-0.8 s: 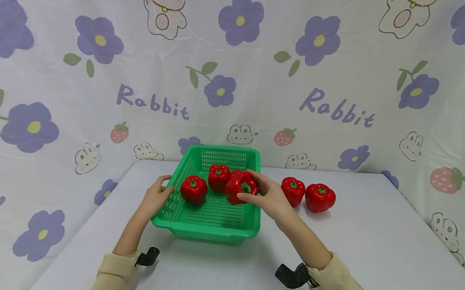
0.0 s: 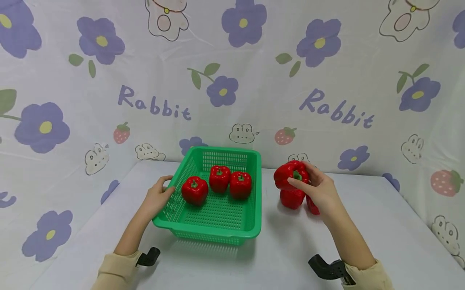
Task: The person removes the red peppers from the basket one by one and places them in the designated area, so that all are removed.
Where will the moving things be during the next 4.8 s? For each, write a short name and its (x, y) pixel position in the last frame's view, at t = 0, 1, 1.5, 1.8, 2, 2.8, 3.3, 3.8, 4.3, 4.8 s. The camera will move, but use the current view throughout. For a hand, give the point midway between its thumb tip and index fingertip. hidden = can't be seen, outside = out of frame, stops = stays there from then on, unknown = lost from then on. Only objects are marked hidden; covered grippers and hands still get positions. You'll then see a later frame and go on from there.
red bell pepper: (291, 176) (348, 180) (357, 192) (357, 199) (354, 204) stops
right hand: (295, 166) (347, 172) (356, 183) (357, 188) (354, 192) (352, 193) (356, 191) (356, 182) (339, 173) (317, 169)

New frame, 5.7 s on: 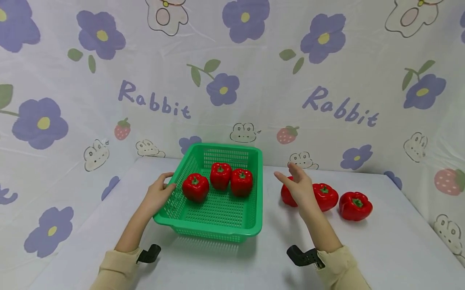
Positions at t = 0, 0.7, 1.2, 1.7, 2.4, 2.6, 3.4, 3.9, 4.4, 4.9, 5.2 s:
right hand: (284, 165) (258, 160) (244, 155) (234, 152) (213, 155) (209, 160) (203, 173) (203, 178) (202, 180) (200, 175) (201, 173)

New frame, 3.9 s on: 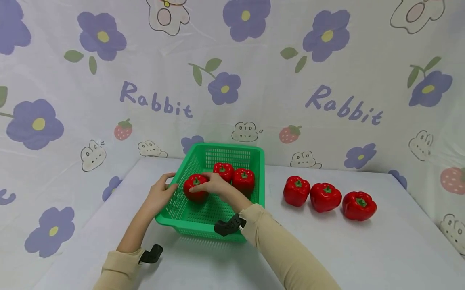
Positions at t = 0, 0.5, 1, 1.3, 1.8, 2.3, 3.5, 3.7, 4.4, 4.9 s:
red bell pepper: (196, 188) (196, 188) (193, 184) (194, 181) (206, 174) (227, 170) (289, 188) (293, 195) (294, 215) (291, 218)
right hand: (204, 178) (204, 180) (202, 175) (203, 173) (213, 167) (233, 163) (292, 179) (296, 187) (296, 203) (293, 205)

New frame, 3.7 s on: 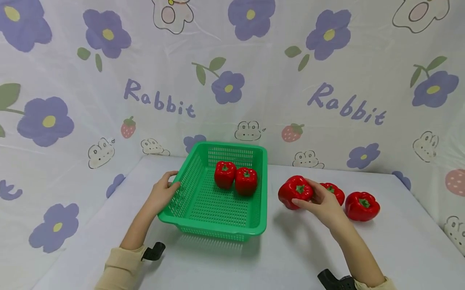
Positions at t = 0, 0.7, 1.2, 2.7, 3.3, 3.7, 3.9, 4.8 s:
red bell pepper: (296, 192) (296, 212) (293, 215) (289, 211) stops
right hand: (298, 185) (299, 201) (296, 203) (295, 194) (289, 179) (277, 171) (269, 167) (246, 150)

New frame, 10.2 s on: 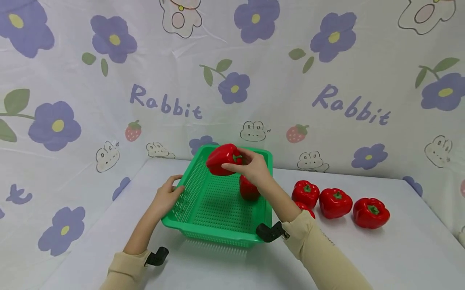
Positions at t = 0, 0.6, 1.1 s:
red bell pepper: (225, 160) (252, 165) (298, 174)
right hand: (235, 155) (262, 160) (304, 167)

